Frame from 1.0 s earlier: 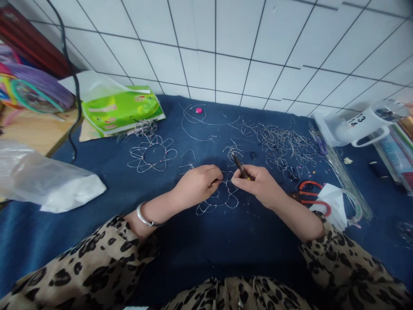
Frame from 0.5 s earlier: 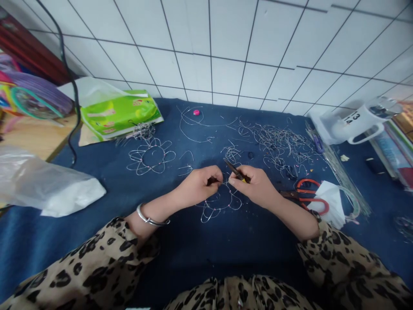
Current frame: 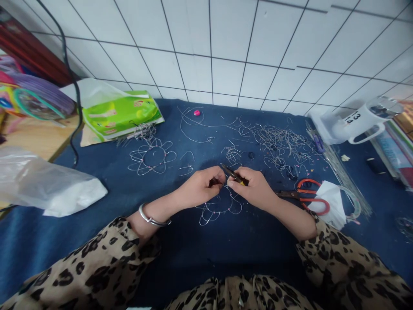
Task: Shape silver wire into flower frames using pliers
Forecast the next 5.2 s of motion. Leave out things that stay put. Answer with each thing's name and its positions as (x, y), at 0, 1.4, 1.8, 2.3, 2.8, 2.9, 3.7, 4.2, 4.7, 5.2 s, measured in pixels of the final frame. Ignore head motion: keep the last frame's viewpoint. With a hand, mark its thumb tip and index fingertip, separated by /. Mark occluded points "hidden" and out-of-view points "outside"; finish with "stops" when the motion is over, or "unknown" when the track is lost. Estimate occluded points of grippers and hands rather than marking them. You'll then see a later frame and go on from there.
pliers with yellow and black handles: (234, 176) (235, 175) (234, 175) (240, 171) (246, 174) (249, 171) (239, 181) (237, 184) (238, 181) (237, 179)
left hand: (219, 186)/(225, 184) (224, 184)/(228, 183) (223, 183)/(228, 183) (221, 181)/(225, 184) (219, 176)/(223, 180) (220, 176)/(224, 180) (219, 176)/(224, 180) (220, 177)/(225, 180) (219, 176)/(224, 179) (218, 173)/(222, 177)
right hand: (231, 182)/(232, 184) (230, 184)/(231, 185) (230, 185)/(231, 185) (235, 178)/(233, 177) (250, 176)/(252, 175) (251, 176)/(252, 174) (245, 181)/(247, 183) (242, 186)/(246, 186) (242, 185)/(247, 185) (243, 182)/(247, 183)

